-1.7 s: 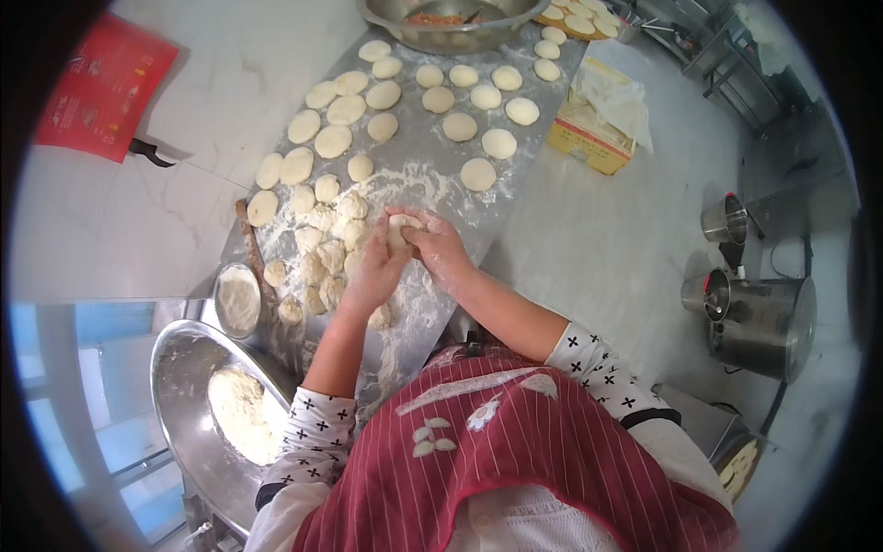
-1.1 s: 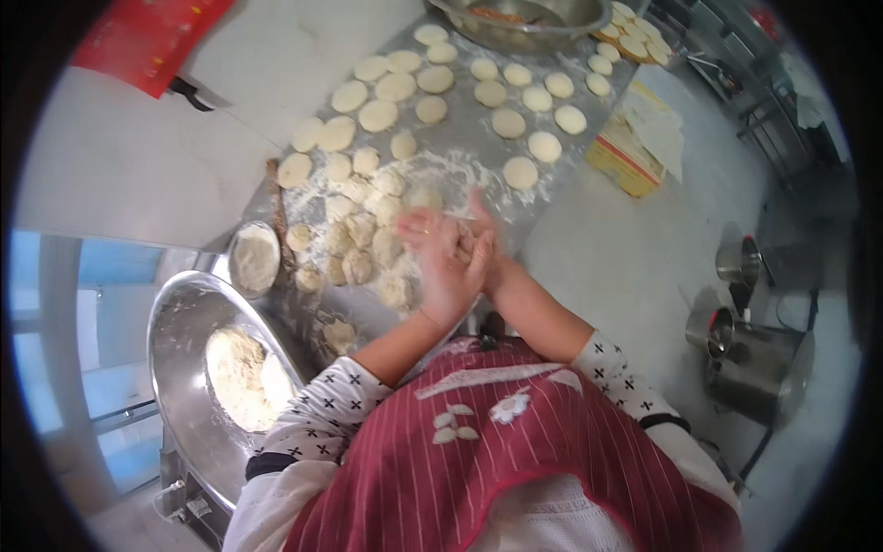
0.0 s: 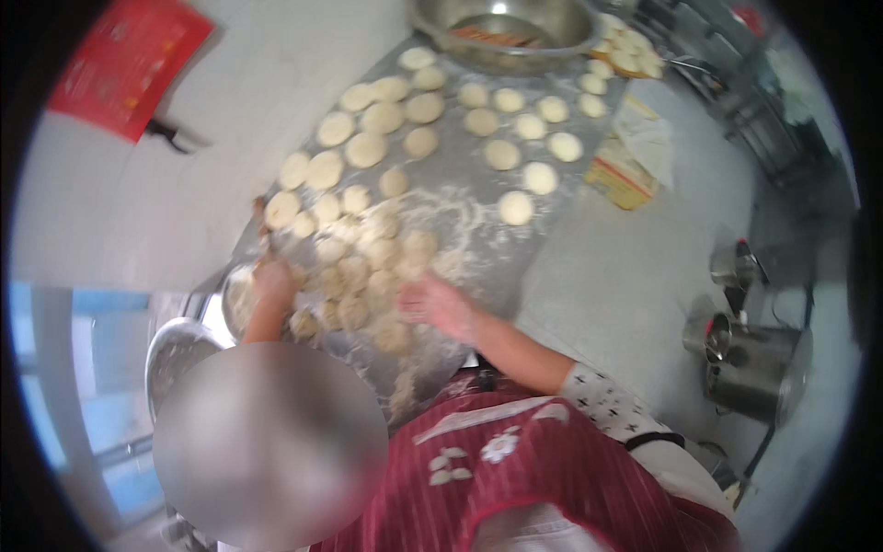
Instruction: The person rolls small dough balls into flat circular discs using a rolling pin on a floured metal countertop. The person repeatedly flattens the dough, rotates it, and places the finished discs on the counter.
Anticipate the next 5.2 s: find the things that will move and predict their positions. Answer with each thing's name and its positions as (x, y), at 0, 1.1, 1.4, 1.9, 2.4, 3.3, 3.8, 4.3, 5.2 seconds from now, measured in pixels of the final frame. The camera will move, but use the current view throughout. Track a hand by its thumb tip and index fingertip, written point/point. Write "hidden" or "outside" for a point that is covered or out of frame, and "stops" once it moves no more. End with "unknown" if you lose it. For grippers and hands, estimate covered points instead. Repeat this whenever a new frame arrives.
small dough ball: hidden hidden hidden hidden hidden (433, 331) (383, 283) (300, 262) (301, 248)
left hand: (283, 273)/(279, 262) (407, 248)/(405, 238) (429, 268)/(419, 253) (393, 228)/(386, 213) (406, 299)/(407, 278) (456, 338)/(442, 309) (397, 271)/(395, 268) (322, 253)/(307, 251) (381, 281)/(382, 253)
right hand: (424, 268)/(398, 288) (423, 272)/(423, 266) (474, 328)/(466, 335) (467, 344)/(461, 344) (436, 327)/(428, 324) (431, 291)/(406, 291) (452, 281)/(401, 297) (459, 268)/(430, 290) (397, 270)/(387, 266)

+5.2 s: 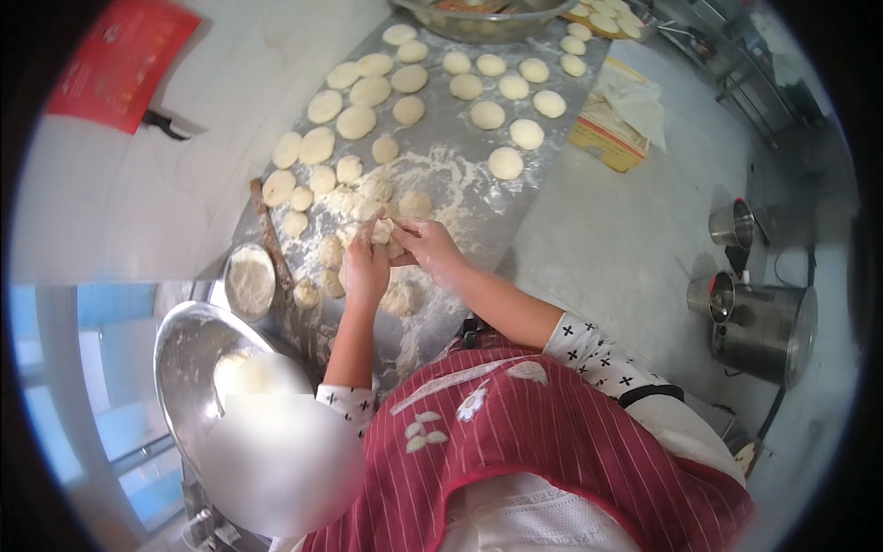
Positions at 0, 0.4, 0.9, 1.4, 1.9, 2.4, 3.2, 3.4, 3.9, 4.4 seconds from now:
small dough ball: (382, 232) (369, 241) (401, 234) (422, 261) (324, 207) stops
small dough ball: hidden hidden hidden hidden hidden (368, 225) (399, 209) (420, 226) (420, 229) (430, 246)
left hand: (379, 242)/(377, 215) (384, 242)/(371, 219) (427, 224)/(417, 234) (427, 252)/(417, 239) (348, 204)/(333, 194) (376, 242)/(366, 204) (413, 223)/(393, 183) (424, 212)/(407, 181) (379, 224)/(373, 206) (417, 220)/(404, 220)
right hand: (393, 228)/(384, 227) (365, 232)/(363, 220) (410, 206)/(383, 230) (440, 194)/(384, 228) (464, 225)/(432, 247) (374, 237)/(372, 207) (403, 208)/(388, 201) (413, 188)/(391, 177) (418, 235)/(418, 224) (416, 196)/(372, 214)

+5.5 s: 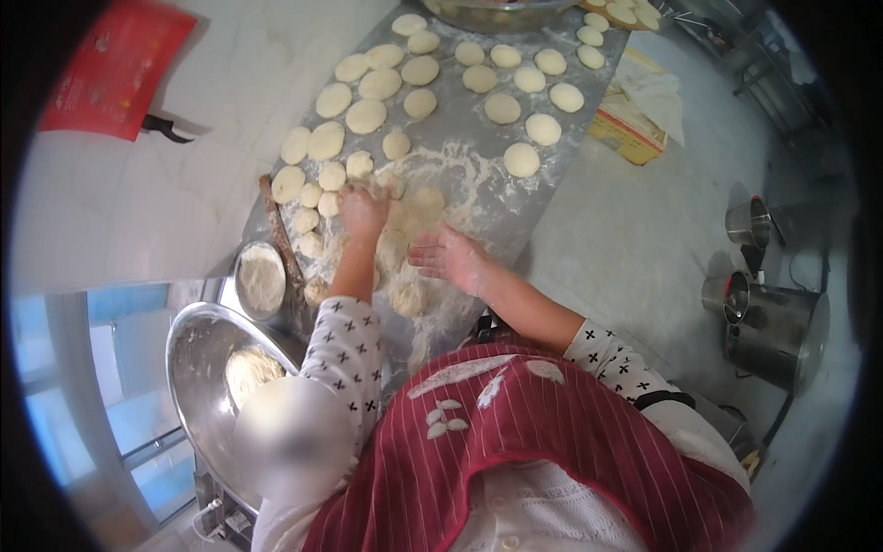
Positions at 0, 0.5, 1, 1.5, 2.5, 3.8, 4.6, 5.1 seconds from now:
small dough ball: hidden (409, 209) (420, 223) (418, 221) (434, 226) (373, 212) hidden hidden
small dough ball: hidden hidden hidden hidden hidden hidden (389, 233) (410, 221)
left hand: (379, 193)/(365, 188) (409, 228)/(402, 188) (420, 243)/(421, 202) (404, 242)/(412, 208) (407, 201)/(403, 193) (386, 215)/(373, 208) (398, 234)/(383, 216) (426, 221)/(417, 201)
right hand: (439, 220)/(415, 241) (402, 210)/(400, 191) (419, 229)/(419, 207) (423, 224)/(423, 212) (445, 177)/(409, 185) (467, 212)/(444, 226) (399, 226)/(395, 218) (428, 205)/(421, 199)

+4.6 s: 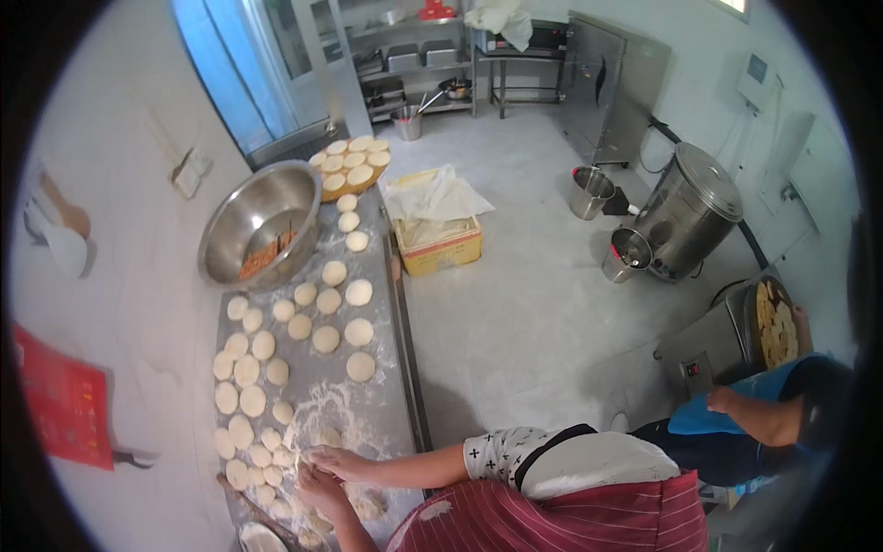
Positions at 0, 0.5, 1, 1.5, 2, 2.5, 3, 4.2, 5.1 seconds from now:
small dough ball: (312, 466) (318, 452) (364, 462) (339, 471) (293, 433) (287, 424) stops
small dough ball: hidden hidden hidden hidden hidden (317, 452) (326, 457) (357, 471) (301, 439)
left hand: (316, 464)/(300, 457) (325, 446)/(312, 435) (370, 448)/(361, 449) (351, 459)/(339, 456) (317, 429)/(302, 429) (327, 458)/(310, 438) (331, 466)/(314, 441) (370, 458)/(354, 456) (308, 437)/(293, 436)
right hand: (311, 460)/(308, 455) (314, 437)/(312, 433) (337, 425)/(321, 463) (325, 423)/(312, 465) (357, 409)/(355, 424) (319, 446)/(313, 438) (329, 454)/(322, 444) (320, 445)/(308, 469) (336, 397)/(327, 419)

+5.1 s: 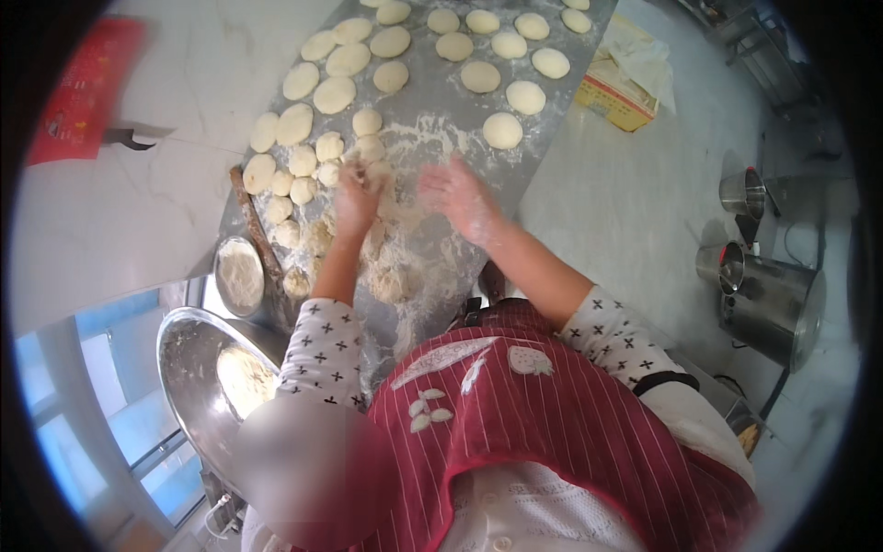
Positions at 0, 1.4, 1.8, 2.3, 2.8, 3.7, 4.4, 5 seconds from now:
small dough ball: hidden (393, 216) (391, 217) (381, 211) (422, 232) (429, 164) (417, 136) (417, 136)
small dough ball: hidden hidden hidden hidden hidden hidden (364, 207) (395, 205)
left hand: (382, 177)/(364, 166) (406, 217)/(409, 199) (402, 223)/(406, 209) (382, 218)/(380, 201) (426, 200)/(410, 201) (443, 163)/(430, 150) (369, 214)/(359, 196) (401, 223)/(388, 202)
right hand: (456, 153)/(422, 170) (392, 204)/(379, 174) (391, 210)/(376, 185) (392, 233)/(381, 189) (417, 183)/(381, 190) (468, 147)/(423, 161) (383, 213)/(388, 194) (397, 204)/(391, 190)

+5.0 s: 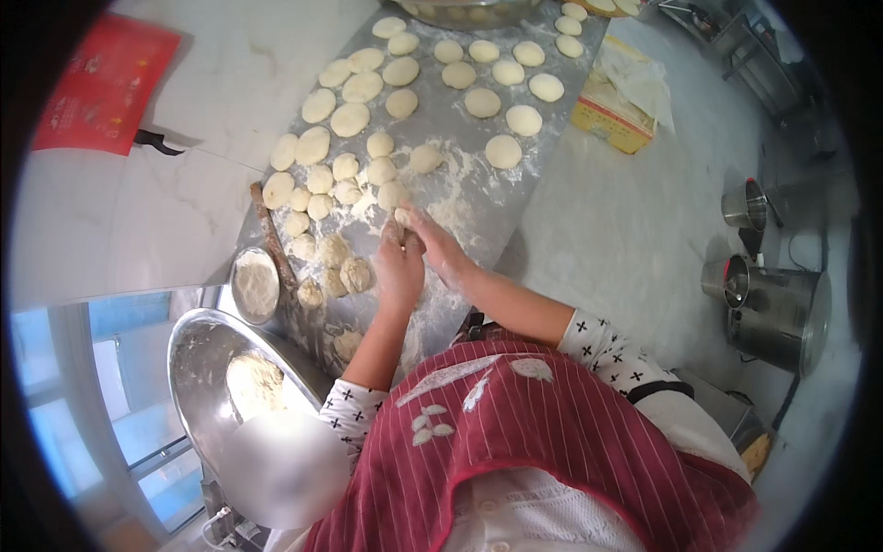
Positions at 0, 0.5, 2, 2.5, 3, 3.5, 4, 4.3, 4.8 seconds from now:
small dough ball: hidden hidden (357, 223) (391, 229) (417, 229) (428, 202) (409, 217) (436, 244) (405, 248)
left hand: (410, 238)/(398, 219) (413, 210)/(399, 214) (362, 237)/(353, 203) (390, 225)/(383, 200) (430, 240)/(417, 205) (360, 203)/(342, 180) (369, 213)/(368, 203) (434, 224)/(419, 223) (408, 234)/(399, 233)
right hand: (406, 219)/(401, 208) (422, 181)/(378, 203) (379, 225)/(373, 221) (395, 232)/(394, 211) (406, 208)/(396, 208) (421, 181)/(415, 175) (403, 211)/(400, 202) (413, 198)/(364, 223) (415, 190)/(372, 227)

